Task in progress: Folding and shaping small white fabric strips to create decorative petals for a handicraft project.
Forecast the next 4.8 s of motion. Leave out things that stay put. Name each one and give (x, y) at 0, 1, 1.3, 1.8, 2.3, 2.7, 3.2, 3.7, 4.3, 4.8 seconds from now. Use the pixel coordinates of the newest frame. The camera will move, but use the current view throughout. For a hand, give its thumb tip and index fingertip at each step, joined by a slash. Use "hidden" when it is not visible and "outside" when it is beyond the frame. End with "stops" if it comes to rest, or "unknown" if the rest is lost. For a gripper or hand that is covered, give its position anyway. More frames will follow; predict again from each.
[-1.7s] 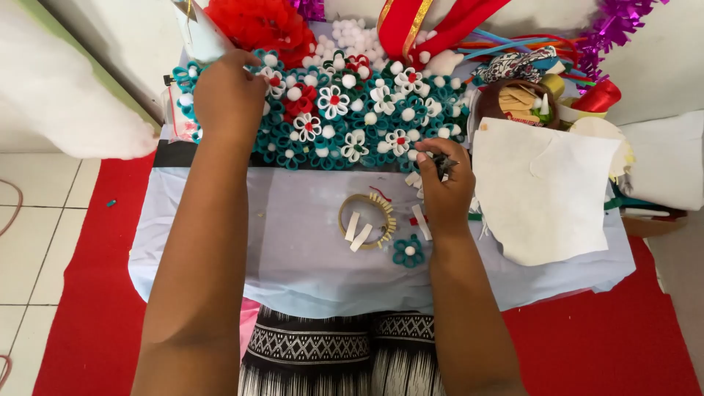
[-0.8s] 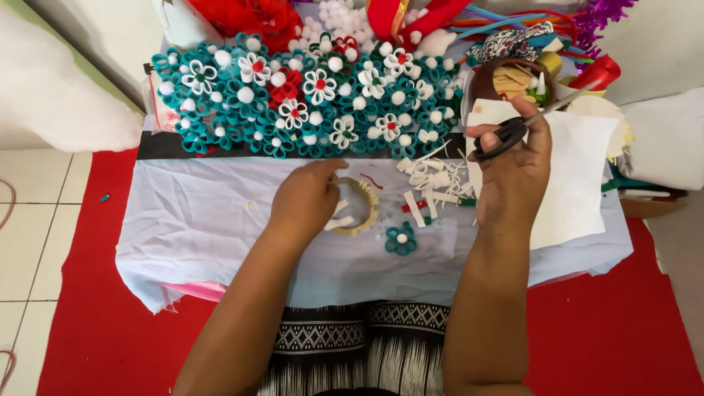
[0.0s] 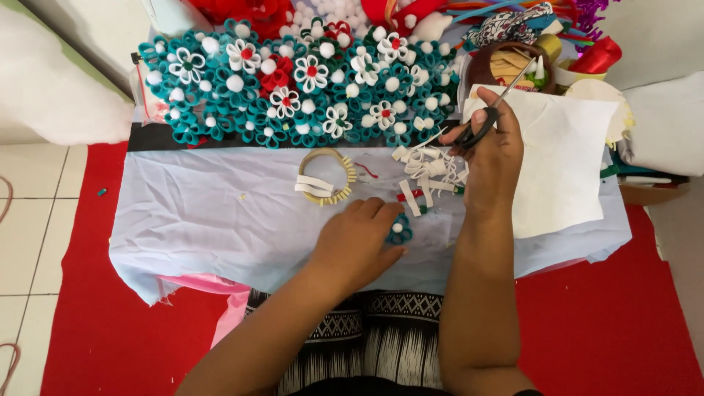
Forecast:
black-handled scissors: (487, 113) (437, 114) (454, 117) (472, 111) (489, 112) (478, 111) (427, 123) (409, 171) (361, 203) (366, 200)
teal felt flower with white center: (398, 229) (225, 152) (226, 147) stops
small white fabric strip: (315, 183) (315, 183) (315, 183) (315, 183) (317, 186) (317, 185) (349, 97) (344, 103) (338, 99) (367, 134)
small white fabric strip: (312, 190) (312, 190) (312, 190) (312, 190) (320, 191) (320, 189) (349, 107) (348, 109) (343, 105) (368, 137)
left hand: (400, 247)/(400, 208) (231, 164)/(218, 144) (239, 164)/(206, 128) (305, 186)/(307, 172) (305, 185)/(308, 177) (303, 185)/(310, 177) (317, 102)/(338, 82) (326, 115)/(327, 96) (326, 111)/(326, 103) (360, 135)/(364, 125)
right hand: (481, 112)/(481, 92) (427, 119)/(428, 102) (448, 115)/(453, 96) (464, 112)/(467, 93) (484, 107)/(487, 92) (466, 111)/(470, 95) (421, 135)/(432, 102) (414, 172)/(402, 145) (373, 195)/(371, 192) (384, 128)/(383, 124)

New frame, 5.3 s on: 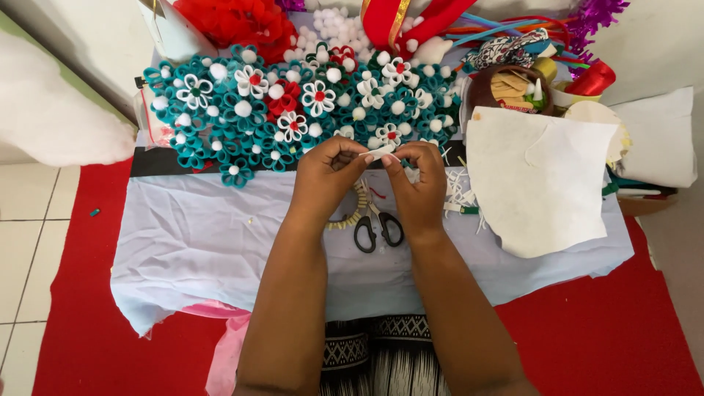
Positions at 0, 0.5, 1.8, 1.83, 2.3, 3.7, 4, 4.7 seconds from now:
small white fabric strip: (380, 155) (374, 157) (378, 161) (378, 160) (363, 174) stops
left hand: (369, 155)/(370, 148) (373, 157)/(372, 151) (381, 165)/(379, 152) (379, 163)/(378, 152) (368, 155)/(372, 147) stops
right hand: (387, 152)/(395, 157) (383, 155)/(382, 151) (392, 155)/(384, 151) (390, 156)/(383, 152) (378, 158)/(379, 150) (379, 156)/(379, 146) (376, 156)/(379, 148) (384, 154)/(387, 158)

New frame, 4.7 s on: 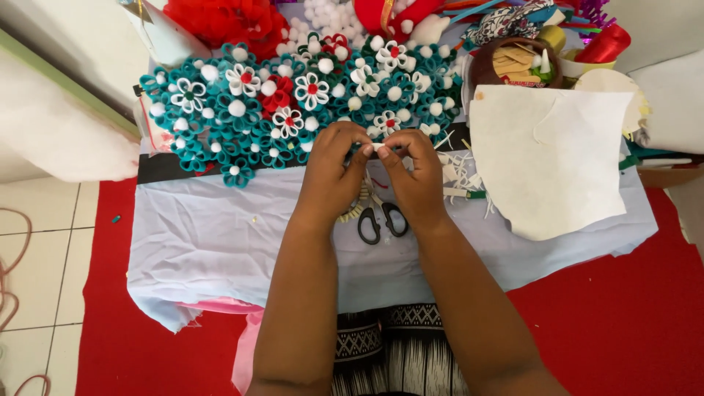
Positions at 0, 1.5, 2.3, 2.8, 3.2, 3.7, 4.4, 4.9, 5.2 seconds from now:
small white fabric strip: (376, 146) (366, 136) (371, 142) (350, 131) (354, 133) (362, 139) (371, 149) (375, 151) (376, 153)
left hand: (367, 141)/(373, 143) (361, 137)/(366, 133) (366, 143)/(369, 139) (343, 135)/(344, 132) (347, 137)/(351, 136) (353, 142)/(360, 143) (363, 149)/(367, 149) (366, 152)/(372, 150) (370, 155)/(376, 154)
right hand: (382, 144)/(385, 147) (369, 154)/(371, 141) (360, 164)/(362, 159) (369, 165)/(369, 170) (368, 170)/(367, 175) (382, 152)/(375, 156) (385, 146)/(382, 148) stops

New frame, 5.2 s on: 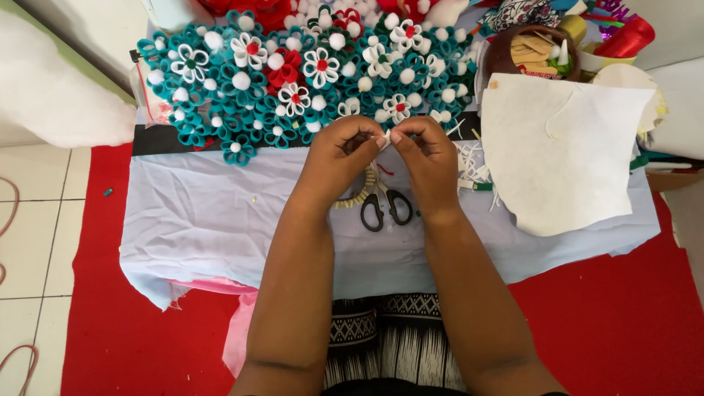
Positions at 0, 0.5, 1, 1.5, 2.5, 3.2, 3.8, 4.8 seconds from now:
small white fabric strip: (386, 136) (384, 129) (385, 131) (383, 133) (387, 142) (385, 136) (350, 109) (351, 113)
left hand: (379, 138)/(386, 137) (375, 130)/(383, 129) (380, 129)/(382, 126) (379, 130)/(383, 129) (387, 137)/(397, 133) (386, 137)/(386, 101) (347, 113)/(354, 95) (349, 114)/(359, 101)
right hand: (393, 130)/(393, 132) (388, 135)/(389, 130) (384, 135)/(384, 137) (385, 133)/(388, 134) (389, 136)/(389, 134) (394, 134)/(389, 134) (404, 152)/(396, 139) (389, 138)/(383, 142)

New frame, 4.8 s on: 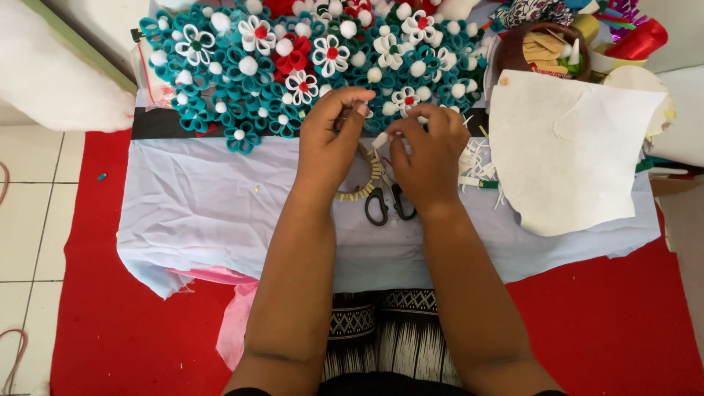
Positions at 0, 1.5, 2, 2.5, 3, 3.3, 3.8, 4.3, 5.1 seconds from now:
small white fabric strip: (381, 140) (387, 122) (382, 125) (371, 121) (372, 125) (374, 122) (376, 122) (379, 123) (385, 122)
left hand: (359, 105)/(371, 92) (380, 120)/(375, 90) (387, 128)/(382, 93) (372, 120)/(374, 95) (373, 125)/(378, 100) (374, 121)/(376, 95) (378, 121)/(373, 91) (383, 123)/(378, 92) (387, 121)/(382, 90)
right hand: (398, 132)/(391, 136) (394, 129)/(395, 122) (391, 129)/(391, 129) (382, 150)/(378, 159) (384, 148)/(376, 157) (400, 134)/(390, 138) (390, 130)/(391, 126) (392, 128)/(393, 126) (393, 125)/(392, 118)

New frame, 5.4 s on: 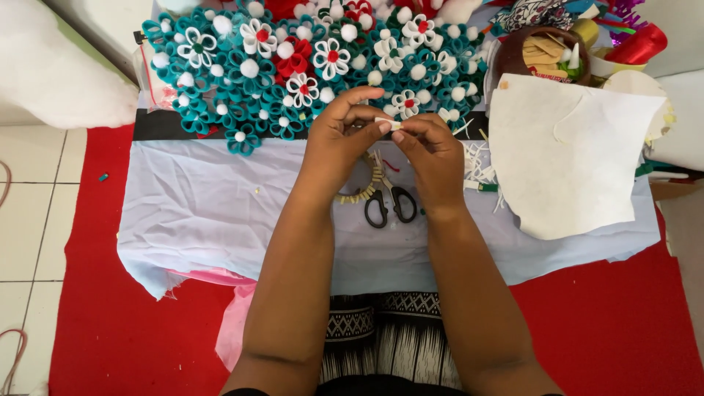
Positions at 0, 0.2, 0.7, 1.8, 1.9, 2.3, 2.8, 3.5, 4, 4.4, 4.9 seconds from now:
small white fabric strip: (388, 123) (388, 127) (393, 128) (395, 133) (396, 134) (396, 134) (398, 137) (400, 135) (399, 134) (403, 141) (400, 142)
left hand: (392, 125)/(385, 92) (392, 129)/(388, 99) (393, 131)/(394, 111) (392, 128)/(394, 128) (393, 127)/(395, 129) (394, 127)/(396, 131) (396, 131)/(402, 135) (398, 129)/(399, 132) (397, 128)/(399, 132) (405, 137)/(404, 127) (400, 140)/(384, 79)
right hand: (395, 132)/(397, 127) (396, 132)/(398, 128) (395, 130)/(397, 131) (398, 129)/(398, 132) (400, 129)/(398, 131) (406, 132)/(400, 134) (403, 134)/(402, 139) (408, 134)/(404, 134) (405, 131)/(402, 135) (402, 139)/(405, 139) (410, 136)/(407, 138)

